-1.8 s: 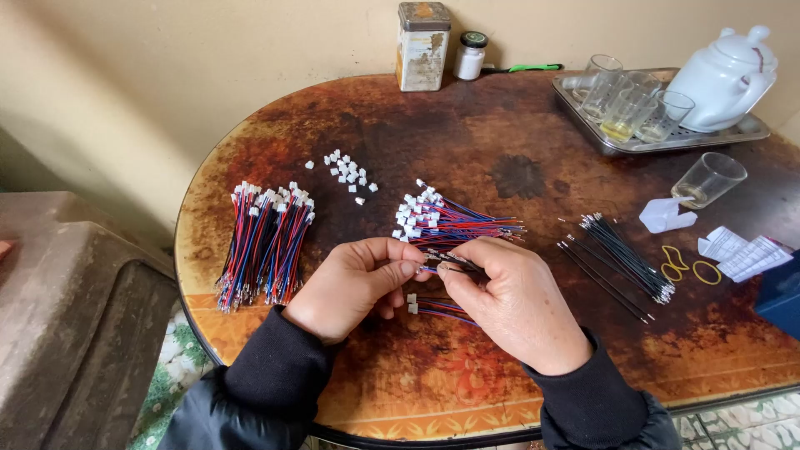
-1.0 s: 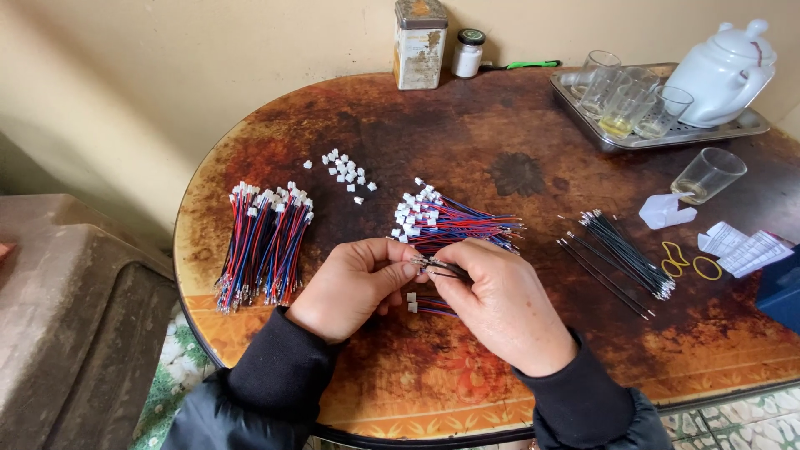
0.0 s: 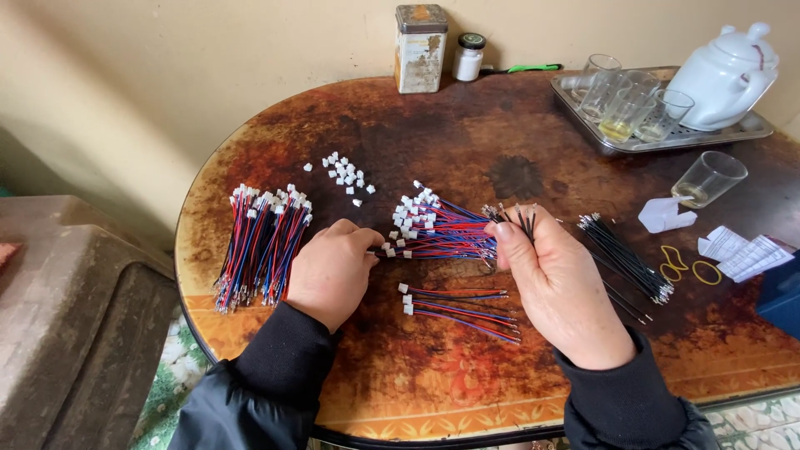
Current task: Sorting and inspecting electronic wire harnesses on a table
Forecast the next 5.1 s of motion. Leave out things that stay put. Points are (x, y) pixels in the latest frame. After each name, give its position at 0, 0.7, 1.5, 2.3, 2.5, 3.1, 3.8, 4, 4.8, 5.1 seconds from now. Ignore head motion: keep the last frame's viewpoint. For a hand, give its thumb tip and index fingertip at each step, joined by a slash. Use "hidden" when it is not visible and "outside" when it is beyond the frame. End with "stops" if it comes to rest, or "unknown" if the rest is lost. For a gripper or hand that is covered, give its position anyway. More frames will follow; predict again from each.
bunch of black wires: (522, 228) (493, 235) (465, 258) (471, 262) (470, 265) (462, 264) (459, 244) (568, 208) (552, 217) (474, 244)
red and blue wire harness with white plug: (431, 255) (436, 254) (437, 257) (433, 258) (434, 262) (433, 269) (437, 269) (454, 293) stops
red and blue wire harness with white plug: hidden hidden hidden hidden hidden hidden hidden hidden (455, 245) (440, 252)
left hand: (369, 258)/(379, 243) (389, 249)/(387, 250) (431, 265)/(434, 269) (421, 260)/(426, 254) (420, 261)/(428, 258) (421, 266)/(429, 266) (413, 260)/(420, 258) (402, 281)/(412, 279) (407, 256)/(409, 252) (423, 253)/(432, 249)
right hand: (503, 225)/(506, 256) (477, 242)/(488, 266) (445, 266)/(465, 286) (449, 264)/(451, 262) (452, 265)/(450, 259) (450, 265)/(451, 269) (456, 247)/(445, 249) (542, 210)/(518, 216) (541, 227)/(519, 225) (453, 242)/(451, 251)

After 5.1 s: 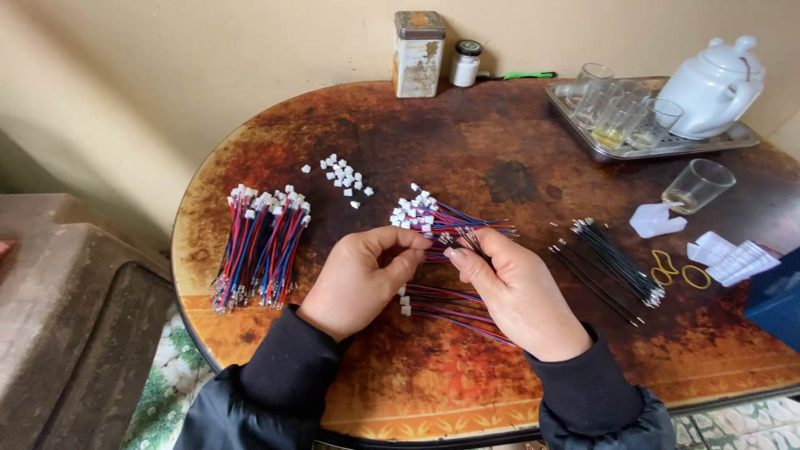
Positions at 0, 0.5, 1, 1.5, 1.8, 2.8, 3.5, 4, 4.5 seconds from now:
bunch of black wires: (470, 245) (465, 261) (467, 253) (469, 253) (467, 253) (454, 255) (546, 211) (534, 215) (511, 223)
red and blue wire harness with white plug: (436, 252) (436, 257) (438, 270) (433, 262) (432, 264) (429, 262) (456, 284) (458, 299) (458, 299)
left hand: (420, 254)/(428, 250) (426, 260)/(429, 262) (424, 261)/(428, 263) (416, 255)/(425, 251) (417, 258)/(427, 253) (419, 257)/(427, 253) (408, 278)/(417, 273) (380, 264)/(380, 247) (366, 260)/(364, 257)
right hand: (450, 243)/(448, 252) (442, 263)/(439, 262) (437, 244)/(433, 254) (448, 260)/(445, 259) (444, 259)/(442, 256) (436, 258)/(439, 255) (526, 212)/(504, 219) (519, 218)/(507, 226) (499, 228)/(492, 243)

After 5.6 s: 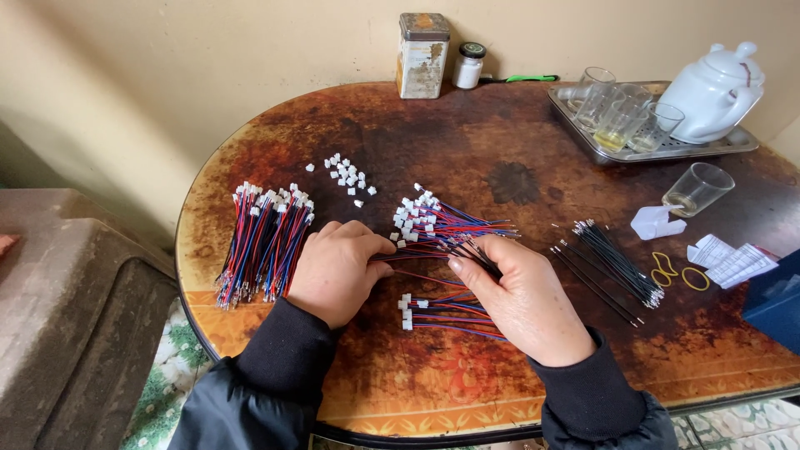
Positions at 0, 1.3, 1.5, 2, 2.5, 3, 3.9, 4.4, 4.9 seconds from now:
bunch of black wires: (478, 257) (472, 263) (474, 257) (471, 259) (470, 259) (462, 260) (469, 259) (476, 244) (456, 260)
red and blue wire harness with white plug: (422, 265) (439, 261) (437, 266) (435, 268) (435, 270) (434, 269) (464, 296) (464, 296) hidden
red and blue wire harness with white plug: hidden hidden hidden hidden hidden hidden (411, 258) (420, 258) (440, 265)
left hand: (387, 266)/(390, 253) (428, 264)/(432, 265) (419, 257)/(430, 257) (418, 258)/(426, 258) (419, 260)/(427, 258) (422, 260)/(428, 258) (364, 265)/(363, 241) (363, 258)/(368, 254) (436, 275)/(434, 260)
right hand: (456, 258)/(452, 258) (452, 267)/(450, 268) (450, 260)/(451, 260) (452, 261)/(457, 267) (453, 262)/(455, 269) (452, 264)/(454, 271) (464, 264)/(473, 281) (467, 247)/(463, 255) (447, 266)/(446, 268)

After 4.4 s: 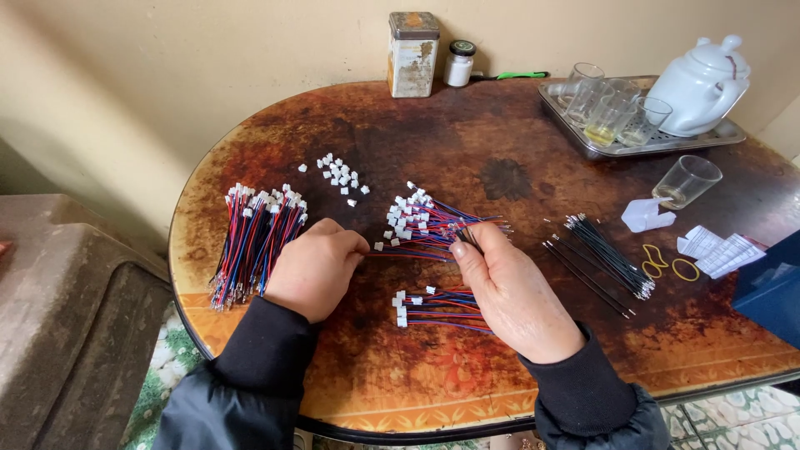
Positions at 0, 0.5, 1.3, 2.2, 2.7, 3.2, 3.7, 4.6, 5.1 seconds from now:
bunch of black wires: (468, 239) (448, 255) (462, 254) (450, 257) (445, 261) (481, 232) (464, 236) (455, 255) (450, 257)
red and blue wire harness with white plug: (412, 255) (432, 260) (423, 256) (427, 263) (423, 266) (463, 282) (463, 282) hidden hidden
left hand: (356, 256)/(362, 252) (429, 270)/(426, 256) (408, 257)/(416, 240) (411, 263)/(416, 241) (415, 270)/(413, 246) (381, 248)/(378, 236) (384, 252)/(390, 244) (415, 256)/(419, 253) (409, 253)/(409, 243)
right hand: (458, 242)/(454, 251) (438, 262)/(438, 264) (444, 259)/(458, 272) (441, 260)/(458, 279) (431, 266)/(435, 269) (473, 244)/(472, 263) (459, 246)/(455, 256) (435, 258)/(434, 263) (431, 257)/(429, 258)

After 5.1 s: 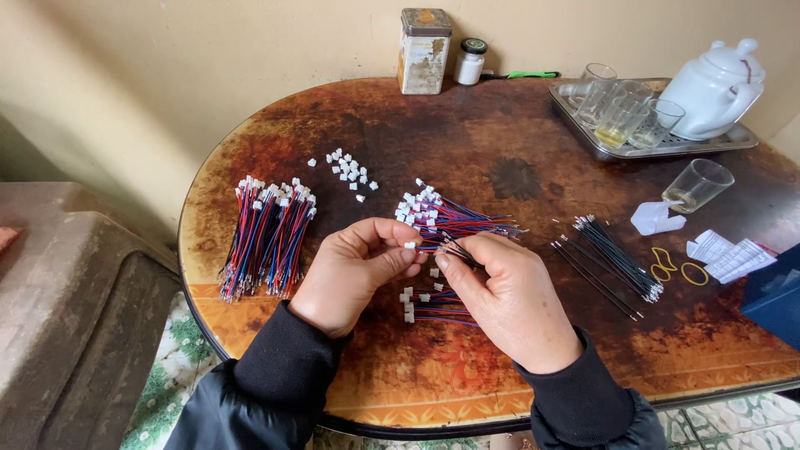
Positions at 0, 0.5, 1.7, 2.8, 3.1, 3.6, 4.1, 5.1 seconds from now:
bunch of black wires: (460, 254) (462, 255) (450, 260) (498, 217) (488, 224) (461, 241) (467, 251) (471, 255)
red and blue wire harness with white plug: (428, 247) (430, 256) (427, 262) (468, 282) (468, 282) hidden hidden hidden
red and blue wire harness with white plug: hidden hidden hidden (449, 239) (446, 238) (443, 244) (444, 252) (443, 259)
left hand: (418, 250)/(417, 239) (417, 261)/(419, 248) (426, 269)/(426, 252) (410, 240)/(410, 228) (411, 238)/(411, 230) (426, 248)/(443, 241) (438, 249)/(442, 249) (434, 269)/(437, 244)
right hand: (441, 253)/(439, 255) (449, 258)/(451, 246) (434, 261)/(437, 262) (497, 224)/(490, 233) (489, 232)/(482, 240) (461, 248)/(451, 255) (449, 252)/(444, 250) (466, 261)/(466, 259)

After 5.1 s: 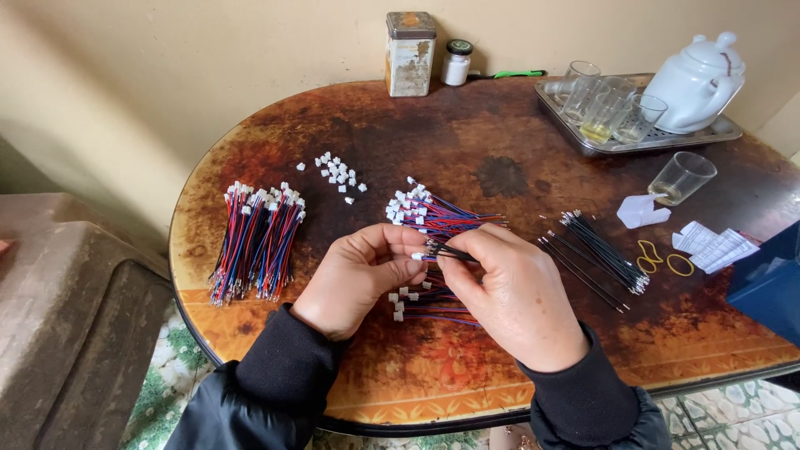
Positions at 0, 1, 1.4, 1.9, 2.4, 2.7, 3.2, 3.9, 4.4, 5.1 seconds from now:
bunch of black wires: (452, 252) (455, 253) (445, 254) (452, 245) (462, 225) (456, 236) (438, 248) stops
red and blue wire harness with white plug: (428, 257) (428, 260) (425, 262) (445, 279) (445, 279) (445, 279) hidden hidden hidden hidden
red and blue wire harness with white plug: hidden hidden hidden (425, 240) (429, 239) (426, 239) (427, 250) (427, 254) stops
left hand: (419, 268)/(421, 243) (419, 268)/(421, 246) (424, 275)/(421, 252) (387, 243)/(392, 234) (391, 243)/(388, 240) (389, 243)/(393, 236) (421, 252)/(421, 249) (415, 251)/(419, 235) (418, 255)/(420, 237) (420, 256)/(422, 241)
right hand: (448, 258)/(448, 257) (450, 259)/(451, 262) (441, 257)/(455, 273) (450, 254)/(458, 266) (465, 234)/(462, 234) (458, 245)/(452, 248) (439, 252)/(432, 253) (441, 247)/(441, 249) (445, 253)/(446, 259) (436, 255)/(439, 262)

